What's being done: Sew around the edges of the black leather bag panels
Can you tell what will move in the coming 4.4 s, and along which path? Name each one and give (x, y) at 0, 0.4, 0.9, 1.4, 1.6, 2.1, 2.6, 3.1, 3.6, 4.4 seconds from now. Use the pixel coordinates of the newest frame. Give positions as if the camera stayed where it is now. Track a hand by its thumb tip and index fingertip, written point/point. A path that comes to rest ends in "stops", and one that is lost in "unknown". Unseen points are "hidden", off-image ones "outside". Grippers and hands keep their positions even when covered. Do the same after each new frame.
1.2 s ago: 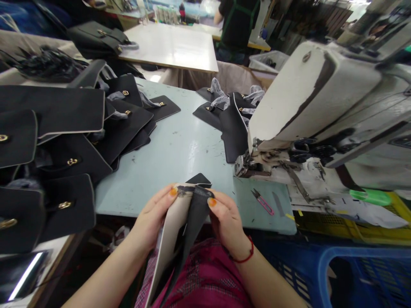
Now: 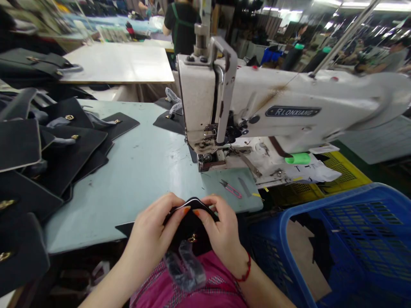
black leather bag panel with wrapped handle: (187, 228) (182, 242) (174, 241) (179, 239) (178, 242) (173, 246) (168, 250) (100, 191) (163, 186) (184, 158)
left hand: (187, 206)/(186, 212) (181, 218)/(183, 224) (170, 220)/(174, 227) (176, 228)/(182, 235) (178, 229)/(179, 241) (178, 238)/(182, 242) (176, 237)/(182, 246) (151, 198)/(159, 189) (161, 220)/(163, 216) (187, 157)/(187, 157)
right hand: (197, 208)/(200, 206) (186, 213)/(189, 223) (174, 225)/(179, 231) (182, 231)/(185, 236) (187, 229)/(187, 231) (179, 238)/(173, 240) (177, 233)/(176, 240) (180, 196)/(183, 201) (184, 202)/(187, 207) (199, 165)/(196, 175)

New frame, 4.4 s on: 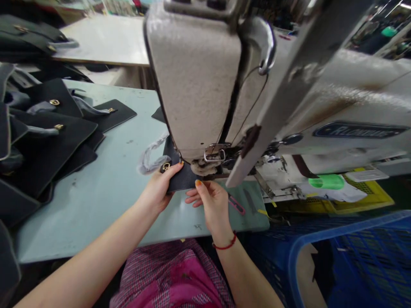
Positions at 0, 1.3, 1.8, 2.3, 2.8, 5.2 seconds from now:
black leather bag panel with wrapped handle: (180, 167) (181, 168) (173, 163) (172, 161) (170, 161) (142, 193)
pink thread snips: (236, 204) (236, 204) (236, 204) (236, 204) (236, 204) (209, 198)
left hand: (184, 166)/(184, 164) (189, 178)/(188, 174) (189, 173)/(188, 169) (188, 170)/(185, 167) (186, 170)/(182, 169) unknown
right hand: (197, 179)/(193, 189) (197, 180)/(189, 195) (197, 174)/(186, 189) (193, 172)/(181, 184) (193, 171)/(181, 184) (206, 202)/(207, 200)

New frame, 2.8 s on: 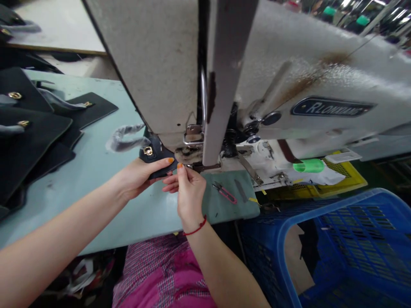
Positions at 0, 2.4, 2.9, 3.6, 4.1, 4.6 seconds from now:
black leather bag panel with wrapped handle: (156, 154) (126, 188) (126, 188) (137, 178) (132, 200) (126, 200)
pink thread snips: (225, 193) (200, 188) (196, 195) (224, 195) stops
right hand: (181, 163)/(169, 177) (196, 193)/(197, 191) (195, 198)/(193, 202) (184, 184)/(180, 186) (187, 184)/(184, 193) (187, 183)/(190, 197)

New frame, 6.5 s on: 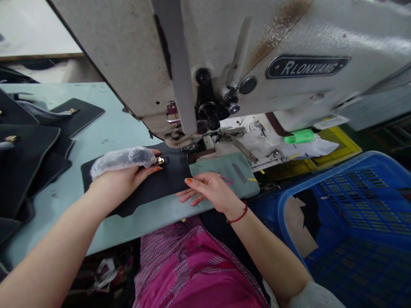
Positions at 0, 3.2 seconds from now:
black leather bag panel with wrapped handle: (138, 180) (139, 165)
left hand: (155, 165)/(157, 154) (178, 157)/(173, 174)
right hand: (183, 179)/(186, 192) (185, 153)/(183, 168)

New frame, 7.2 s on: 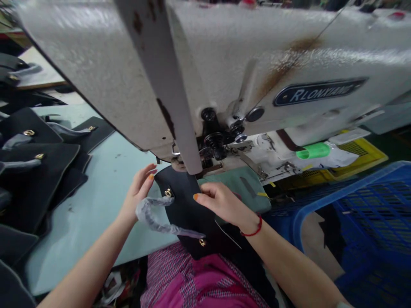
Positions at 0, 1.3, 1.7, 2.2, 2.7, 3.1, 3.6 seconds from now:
black leather bag panel with wrapped handle: (193, 214) (195, 235) (192, 225) (184, 209) (179, 199) (177, 196) (163, 189)
left hand: (154, 186)/(152, 173) (185, 196)/(184, 192) (183, 183)/(181, 179) (180, 170)/(180, 166) (177, 161)/(177, 157) (181, 171)/(185, 171) (178, 167)/(183, 158)
right hand: (195, 196)/(208, 204) (198, 207)/(209, 218) (192, 194)/(203, 204) (188, 180)/(198, 192) (187, 176)/(198, 190) (193, 171)/(196, 185) (190, 173)/(189, 186)

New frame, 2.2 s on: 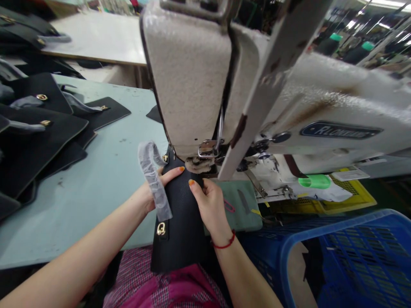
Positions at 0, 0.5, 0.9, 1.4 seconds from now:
black leather bag panel with wrapped handle: (180, 210) (176, 198) (176, 195) (165, 185)
left hand: (185, 170)/(183, 165) (183, 160)/(182, 156) (186, 170)/(189, 171) (185, 166)/(190, 158)
right hand: (191, 181)/(197, 195) (191, 177)/(198, 194) (198, 174)/(197, 188) (194, 174)/(190, 187)

